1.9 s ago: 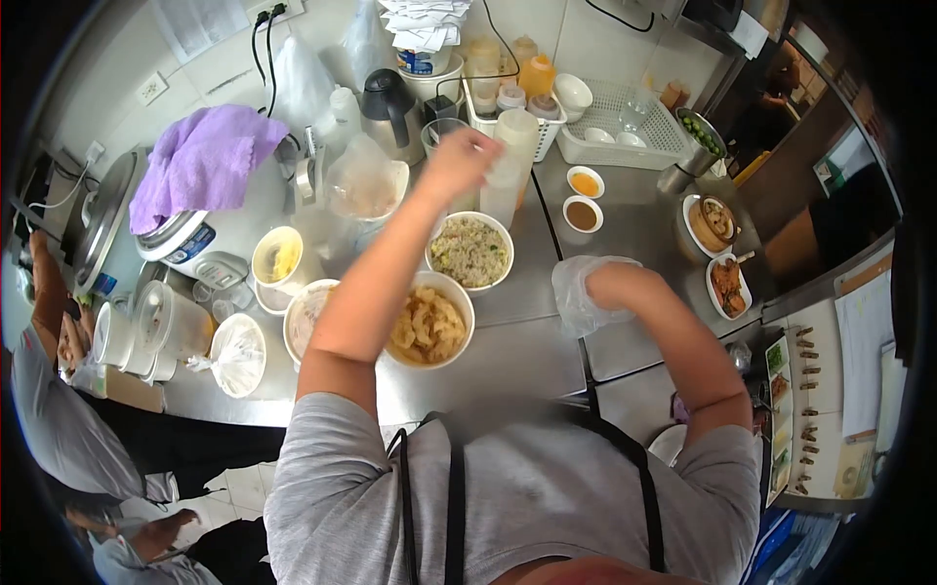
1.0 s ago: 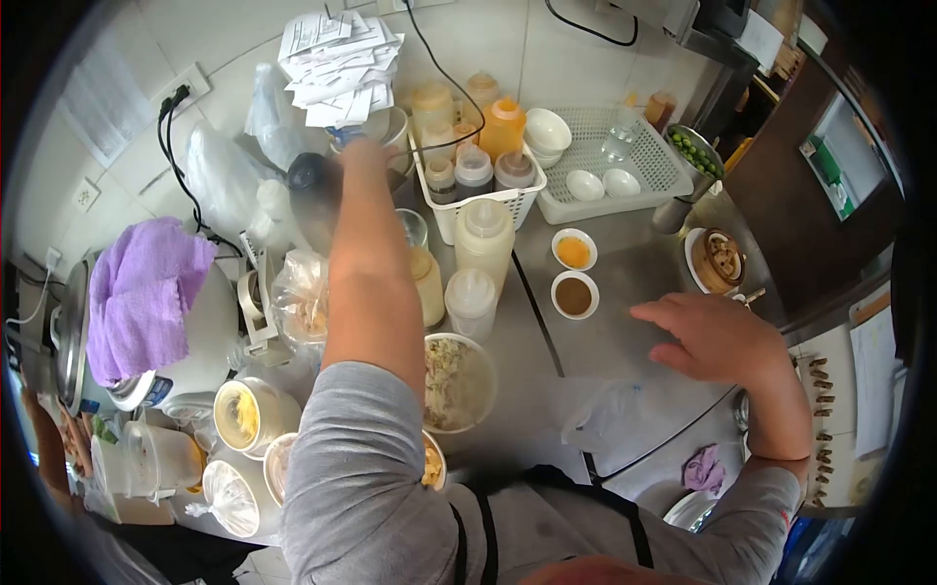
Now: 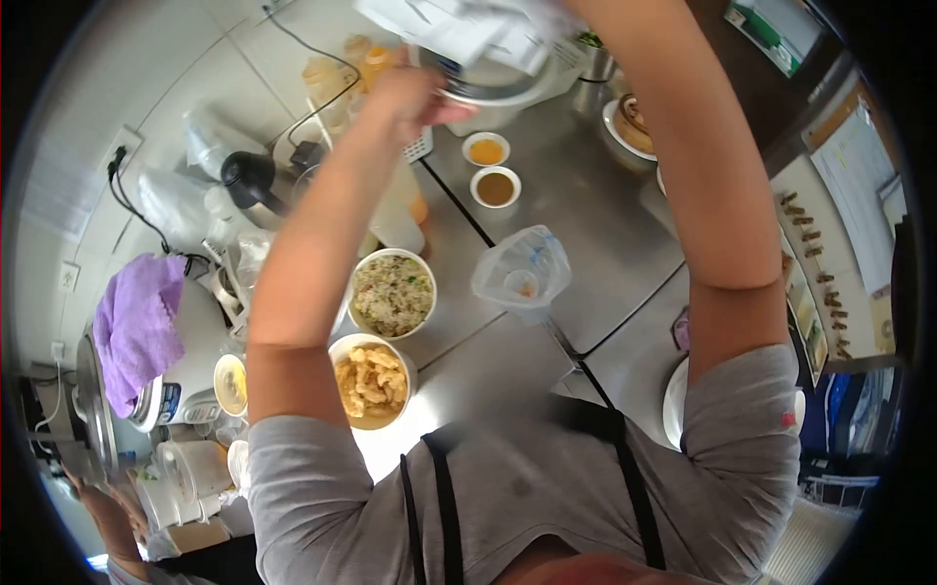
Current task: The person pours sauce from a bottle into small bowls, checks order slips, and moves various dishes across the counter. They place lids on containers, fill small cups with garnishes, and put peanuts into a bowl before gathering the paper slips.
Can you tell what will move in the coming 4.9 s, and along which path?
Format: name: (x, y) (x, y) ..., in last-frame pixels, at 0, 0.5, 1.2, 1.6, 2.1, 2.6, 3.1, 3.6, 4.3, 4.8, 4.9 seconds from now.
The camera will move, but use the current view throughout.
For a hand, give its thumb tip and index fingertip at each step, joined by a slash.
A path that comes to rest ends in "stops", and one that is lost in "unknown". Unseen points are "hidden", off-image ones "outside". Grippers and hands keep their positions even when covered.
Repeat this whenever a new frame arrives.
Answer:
stack of paper order slips on a spike: (471, 26) (613, 134) (621, 144) (625, 143) (607, 136) (619, 145) stops
white tub for order slips: (490, 88) (596, 206) (602, 198) stops
white paper bowl of peanuts: hidden hidden (302, 141) (297, 130) (271, 160) (500, 366) (494, 404) (450, 404) stops
clear round plastic lid: hidden hidden (301, 139) (296, 127) (279, 144) (506, 349) (502, 384) (503, 299) (462, 321) (472, 327) (472, 327)
small clear cup with hinged lid: hidden hidden hidden hidden hidden hidden hidden hidden hidden (401, 445) (425, 440)
left hand: (442, 76)/(440, 64) (574, 177)/(566, 180) (293, 148)/(287, 146) (279, 138)/(282, 135) (256, 232)/(272, 203) (466, 419)/(469, 415) (421, 385)/(463, 356) (415, 459)/(416, 436) (216, 423)/(211, 424) (376, 417)/(387, 422) (399, 414)/(405, 420)

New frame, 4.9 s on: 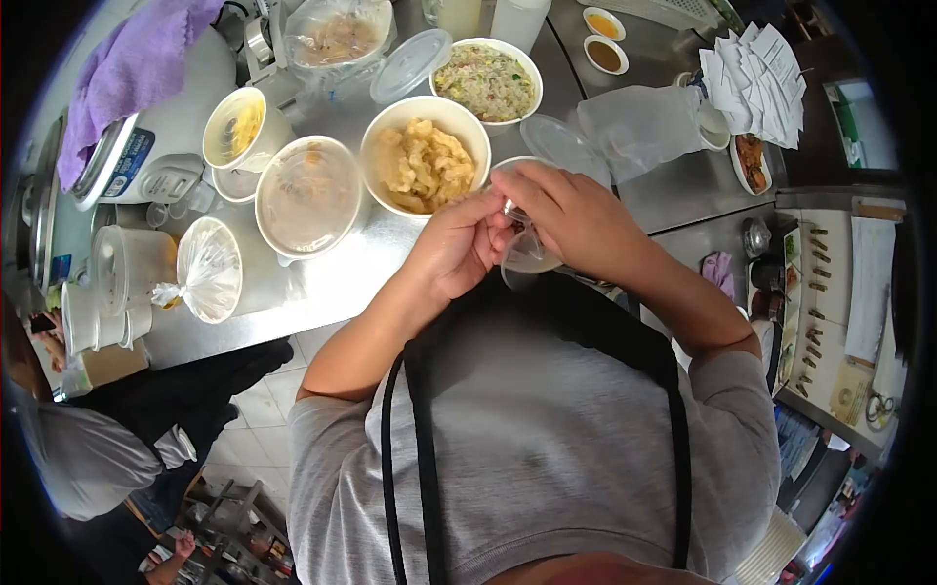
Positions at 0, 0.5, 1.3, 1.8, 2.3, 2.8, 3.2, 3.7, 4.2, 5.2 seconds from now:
small clear cup with hinged lid: (518, 234) (521, 236) (517, 243) (532, 206) (528, 204) (547, 206) hidden hidden hidden hidden
left hand: (496, 189)/(503, 199) (499, 220)/(515, 232) (481, 219)/(500, 229) (519, 242)/(507, 195) (544, 238)/(535, 176) (567, 236)/(562, 179) (487, 87)/(511, 115) (707, 45)/(671, 47) (682, 98)/(657, 78) (670, 70)/(651, 63)
right hand: (535, 226)/(504, 181) (536, 228)/(519, 197) (525, 237)/(511, 227) (557, 212)/(528, 191) (615, 149)/(548, 163) (554, 183)/(543, 176) (539, 111)/(534, 90) (687, 75)/(652, 73) (661, 111)/(662, 105) (682, 93)/(688, 71)

